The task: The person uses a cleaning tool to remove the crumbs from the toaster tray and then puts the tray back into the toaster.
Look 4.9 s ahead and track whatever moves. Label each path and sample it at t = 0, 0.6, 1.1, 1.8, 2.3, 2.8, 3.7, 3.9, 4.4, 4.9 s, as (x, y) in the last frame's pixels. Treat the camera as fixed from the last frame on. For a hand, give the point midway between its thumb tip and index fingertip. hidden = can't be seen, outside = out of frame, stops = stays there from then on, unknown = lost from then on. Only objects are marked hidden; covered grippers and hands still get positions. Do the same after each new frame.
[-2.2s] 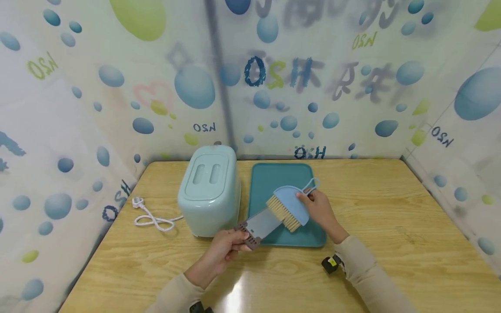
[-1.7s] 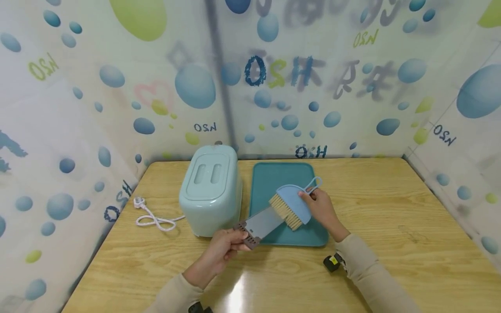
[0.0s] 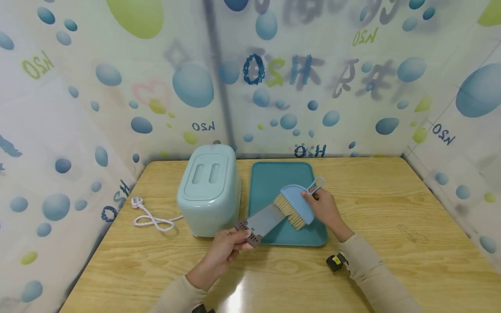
grey metal crumb tray: (261, 223) (262, 221) (261, 223) (254, 231) (253, 235) (253, 237) (254, 237) (254, 236) (256, 231) (257, 229)
small light blue hand brush: (296, 204) (297, 200) (289, 203) (275, 214) (273, 216) (271, 220) (273, 220) (273, 220) (279, 215) (281, 213)
right hand: (302, 196) (303, 189) (296, 192) (281, 201) (279, 203) (276, 206) (279, 208) (279, 208) (284, 204) (287, 203)

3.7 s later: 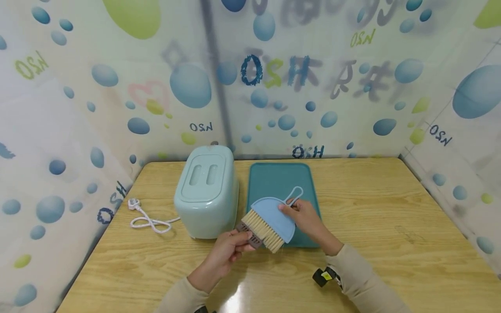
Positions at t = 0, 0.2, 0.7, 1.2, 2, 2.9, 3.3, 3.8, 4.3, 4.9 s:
grey metal crumb tray: (252, 238) (252, 238) (254, 233) (254, 231) (257, 228) (257, 227) stops
small light blue hand brush: (271, 222) (271, 222) (277, 216) (279, 215) (284, 210) (287, 207) (290, 205) (291, 205) (291, 205) (295, 210)
right hand: (277, 209) (277, 209) (282, 205) (285, 205) (290, 199) (293, 197) (296, 195) (297, 195) stops

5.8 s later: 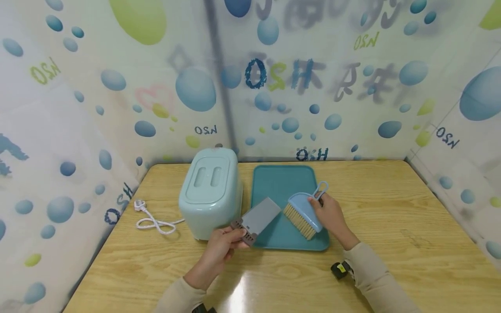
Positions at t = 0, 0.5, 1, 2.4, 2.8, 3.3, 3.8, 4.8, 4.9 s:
grey metal crumb tray: (258, 219) (258, 220) (259, 222) (250, 237) (250, 238) (250, 238) (250, 236) (256, 232) (256, 232)
small light blue hand brush: (304, 214) (305, 211) (301, 207) (268, 220) (269, 221) (271, 222) (274, 220) (283, 214) (283, 214)
right hand: (308, 201) (310, 199) (307, 196) (276, 205) (276, 207) (277, 208) (281, 206) (290, 202) (291, 202)

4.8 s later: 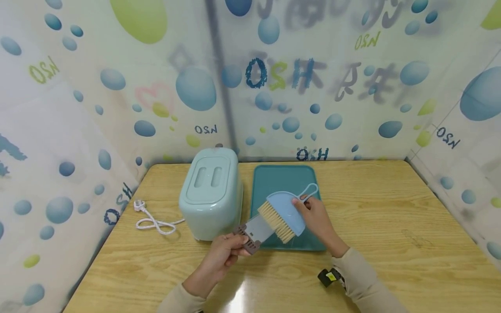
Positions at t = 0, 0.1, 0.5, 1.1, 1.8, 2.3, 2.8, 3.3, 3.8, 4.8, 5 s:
grey metal crumb tray: (257, 232) (257, 232) (258, 231) (260, 230) (261, 228) (261, 228) (261, 225) (260, 224) (261, 221) stops
small light blue hand brush: (283, 214) (284, 214) (287, 212) (290, 209) (293, 207) (295, 207) (300, 208) (302, 209) (305, 209) (308, 207) (305, 204)
right hand: (291, 203) (291, 202) (294, 202) (297, 198) (300, 196) (302, 197) (307, 194) (308, 194) (310, 194) stops

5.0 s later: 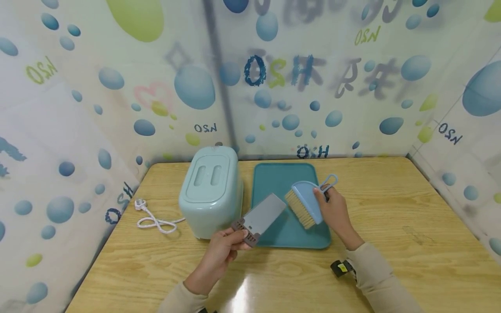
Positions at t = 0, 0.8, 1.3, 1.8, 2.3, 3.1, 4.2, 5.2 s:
grey metal crumb tray: (261, 218) (258, 224) (251, 232) (250, 233) (251, 233) (255, 230) (260, 223) (261, 221)
small light blue hand brush: (305, 203) (287, 207) (273, 214) (274, 215) (272, 215) (279, 211) (287, 201) (290, 198)
right hand: (313, 192) (297, 196) (285, 201) (284, 203) (283, 203) (287, 200) (293, 194) (295, 192)

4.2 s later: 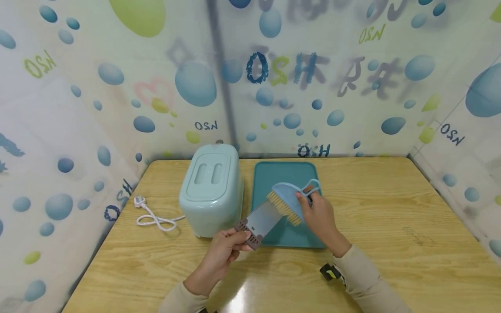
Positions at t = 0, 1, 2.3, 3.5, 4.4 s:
grey metal crumb tray: (261, 223) (262, 221) (261, 217) (256, 222) (248, 234)
small light blue hand brush: (288, 201) (291, 197) (303, 197) (288, 203) (269, 216)
right hand: (294, 193) (296, 191) (308, 189) (300, 193) (278, 202)

